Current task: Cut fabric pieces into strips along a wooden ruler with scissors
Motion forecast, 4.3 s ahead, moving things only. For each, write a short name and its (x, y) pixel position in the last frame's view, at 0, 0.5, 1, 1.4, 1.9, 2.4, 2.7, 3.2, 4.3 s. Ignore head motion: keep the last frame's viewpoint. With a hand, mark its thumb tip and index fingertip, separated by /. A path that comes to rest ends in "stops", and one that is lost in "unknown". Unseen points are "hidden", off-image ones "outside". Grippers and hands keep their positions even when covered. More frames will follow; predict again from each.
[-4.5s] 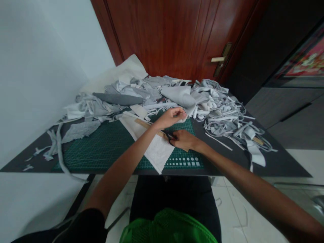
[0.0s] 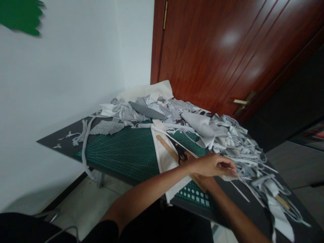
wooden ruler: (176, 158) (176, 158) (176, 158) (176, 158) (176, 158) (176, 158) (176, 158) (176, 158) (184, 163)
small white fabric scrap: (229, 178) (234, 183) hidden hidden hidden hidden hidden hidden hidden
left hand: (245, 183)/(234, 176) (252, 189)/(239, 183) (235, 178)/(234, 183) (164, 137)/(171, 135) (164, 131)/(163, 133) (164, 129)/(164, 133) (163, 127)/(165, 129) (154, 129)/(158, 122) (162, 152)/(168, 146)

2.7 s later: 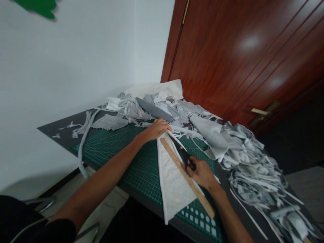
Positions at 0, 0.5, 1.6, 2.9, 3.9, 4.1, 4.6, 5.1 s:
black scissors: (185, 156) (183, 156) (185, 157) (182, 154) (181, 151) (180, 150) (178, 147) (177, 146)
triangular white fabric piece: (173, 178) (173, 178) (173, 178) (173, 178) (182, 173) (180, 170) (174, 163) (174, 161)
wooden ruler: (185, 173) (185, 173) (191, 178) (189, 178) (185, 169) stops
left hand: (170, 130)/(171, 132) (159, 130)/(164, 123) (165, 157)/(173, 151) (173, 146)/(170, 149) (161, 128)/(162, 128) (163, 125)/(163, 127) stops
right hand: (187, 166)/(188, 167) (186, 164)/(187, 169) (184, 160)/(190, 164) (181, 161)/(188, 163) (182, 158)/(189, 162) (182, 159)/(187, 161) (181, 157)/(184, 159) (182, 158)/(183, 157)

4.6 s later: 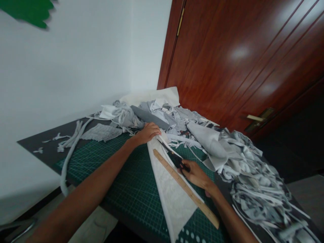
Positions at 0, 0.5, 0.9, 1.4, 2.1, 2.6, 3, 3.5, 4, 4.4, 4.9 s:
triangular white fabric piece: (171, 186) (171, 187) (171, 187) (171, 186) (172, 187) (171, 187) (172, 188) (173, 192) (172, 193) stops
left hand: (161, 132)/(160, 136) (160, 133)/(160, 137) (160, 132)/(160, 137) (161, 132)/(160, 137) (162, 133)/(160, 136) (154, 131)/(158, 123) (160, 133)/(160, 127) (159, 125)/(155, 134) (160, 126)/(158, 136) (161, 126)/(160, 135) (163, 133)/(160, 136)
right hand: (180, 170)/(183, 172) (180, 170)/(182, 170) (181, 171)/(181, 168) (180, 171)/(180, 167) (177, 171)/(179, 171) (175, 164)/(179, 170) (179, 165)/(183, 171) (179, 166)/(184, 171) (178, 167)/(184, 173) (179, 169)/(185, 173) (183, 168)/(189, 173)

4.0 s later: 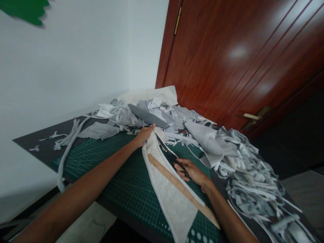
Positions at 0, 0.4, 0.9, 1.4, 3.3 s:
left hand: (157, 124)/(155, 134) (158, 124)/(157, 134) (159, 131)/(157, 134) (158, 129)/(158, 130) unknown

